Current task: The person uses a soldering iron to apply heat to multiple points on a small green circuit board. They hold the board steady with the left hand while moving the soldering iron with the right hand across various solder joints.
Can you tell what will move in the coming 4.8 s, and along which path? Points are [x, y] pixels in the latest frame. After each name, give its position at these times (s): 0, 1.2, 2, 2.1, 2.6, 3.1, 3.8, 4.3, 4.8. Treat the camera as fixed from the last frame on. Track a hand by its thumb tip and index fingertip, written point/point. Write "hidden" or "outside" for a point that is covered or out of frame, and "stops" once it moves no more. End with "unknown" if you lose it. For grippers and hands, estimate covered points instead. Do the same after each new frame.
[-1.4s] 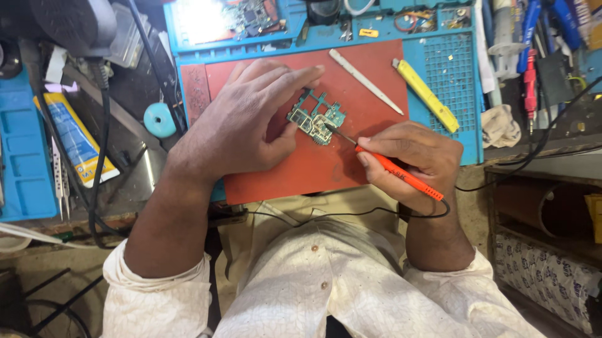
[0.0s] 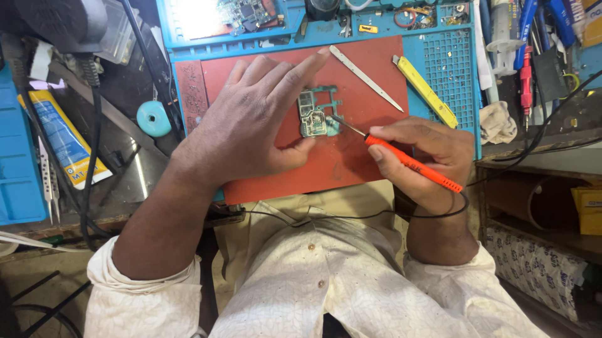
small green circuit board: [318, 112] [317, 124] stops
orange soldering iron: [399, 155] [380, 159] [377, 164] [373, 170] [375, 165] stops
left hand: [304, 142]/[320, 48] [287, 143]/[313, 59] [286, 144]/[313, 61] [286, 144]/[313, 61] [286, 144]/[312, 62] [289, 141]/[313, 59] [290, 143]/[314, 58] [289, 144]/[310, 64] [290, 145]/[309, 65]
right hand: [376, 148]/[381, 130] [357, 157]/[358, 145] [349, 157]/[348, 144] [352, 158]/[352, 146] [349, 156]/[352, 144] [347, 152]/[351, 137] [350, 154]/[354, 142] [351, 160]/[351, 148] [353, 160]/[353, 148]

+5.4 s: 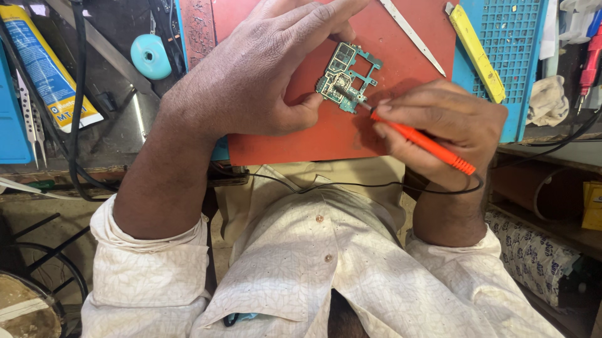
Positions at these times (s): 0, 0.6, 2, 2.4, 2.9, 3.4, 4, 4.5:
right hand: [378, 129]/[380, 112] [379, 132]/[384, 109] [381, 129]/[386, 108] [384, 130]/[387, 106] [387, 125]/[390, 103] [381, 125]/[388, 104] [382, 128]/[386, 108] [378, 129]/[382, 110]

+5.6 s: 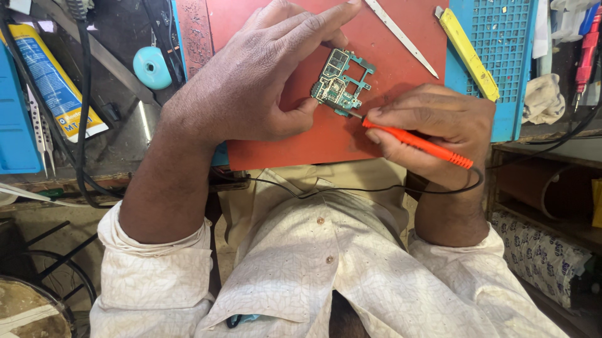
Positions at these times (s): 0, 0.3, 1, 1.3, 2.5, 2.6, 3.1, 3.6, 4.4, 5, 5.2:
orange soldering iron: [401, 135] [401, 134] [407, 130] [406, 132] [405, 133] [409, 123] [400, 135] [399, 138] [403, 132] [397, 135] [400, 129]
left hand: [303, 103]/[341, 4] [304, 104]/[342, 5] [303, 103]/[343, 9] [299, 100]/[341, 8] [304, 104]/[346, 3] [305, 103]/[345, 4] [305, 104]/[345, 5] [304, 103]/[344, 5] [305, 104]/[345, 6] [300, 101]/outside [305, 101]/outside
right hand: [375, 132]/[376, 110] [377, 134]/[379, 111] [379, 131]/[381, 110] [380, 130]/[382, 109] [379, 127]/[383, 107] [384, 121]/[387, 102] [381, 127]/[383, 108] [376, 131]/[378, 113] [376, 136]/[375, 113] [374, 129]/[374, 108] [374, 127]/[379, 107]

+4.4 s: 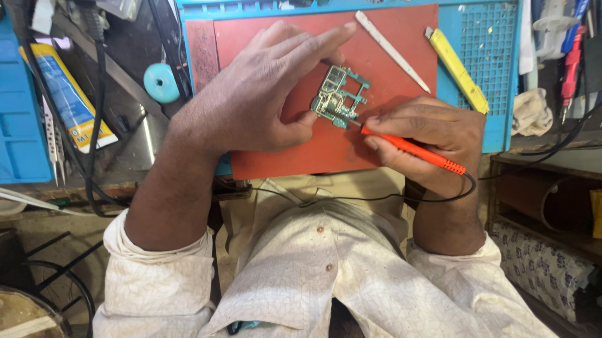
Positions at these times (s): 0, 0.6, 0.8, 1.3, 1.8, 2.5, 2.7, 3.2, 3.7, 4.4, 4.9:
orange soldering iron: [398, 143] [393, 147] [394, 141] [404, 132] [398, 144] [408, 134] [405, 139] [402, 139] [401, 142] [401, 140] [402, 136]
left hand: [304, 116]/[340, 27] [300, 114]/[343, 16] [304, 114]/[347, 17] [304, 114]/[341, 25] stops
right hand: [372, 147]/[370, 125] [370, 140]/[370, 121] [370, 138]/[374, 119] [377, 133]/[380, 113] [379, 139]/[379, 122] [383, 135]/[385, 115] [381, 136]/[383, 120] [378, 145]/[377, 124] [381, 141]/[380, 121] [383, 138]/[381, 120] [379, 142]/[376, 120]

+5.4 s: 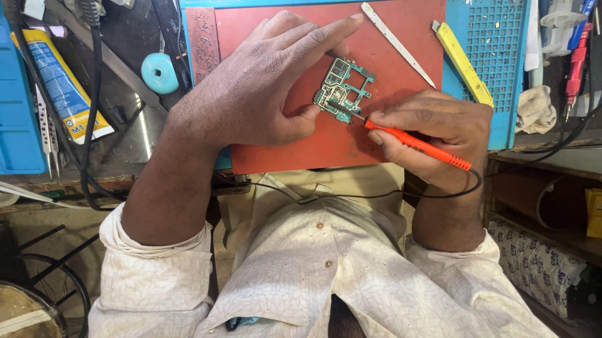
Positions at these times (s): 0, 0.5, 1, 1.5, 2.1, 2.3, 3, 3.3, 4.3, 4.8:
small green circuit board: [342, 89] [343, 89] [342, 90] [342, 90] [342, 90] [343, 90] [342, 90] [342, 75] [342, 84] [340, 84]
orange soldering iron: [402, 135] [401, 136] [401, 136] [404, 133] [408, 128] [410, 126] [404, 135] [433, 133] [411, 133] [410, 132]
left hand: [306, 110]/[346, 19] [305, 110]/[345, 19] [305, 110]/[345, 19] [306, 110]/[346, 19] [303, 108]/[345, 20] [302, 108]/[343, 20] [303, 108]/[344, 20] [323, 108]/outside [320, 110]/[347, 15] [320, 107]/[344, 15]
right hand: [381, 135]/[379, 114] [378, 133]/[380, 115] [376, 136]/[379, 115] [379, 134]/[381, 114] [380, 130]/[384, 110] [383, 125]/[387, 107] [381, 126]/[385, 107] [406, 118]/[415, 101] [383, 125]/[390, 107] [382, 127]/[388, 107]

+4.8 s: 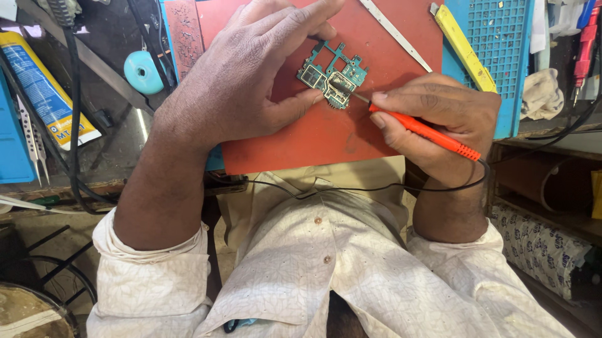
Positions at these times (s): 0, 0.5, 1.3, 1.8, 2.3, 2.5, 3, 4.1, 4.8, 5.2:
orange soldering iron: [407, 122] [407, 123] [402, 127] [396, 134] [406, 124] [406, 123] [403, 129] [409, 121] [405, 127] [408, 123]

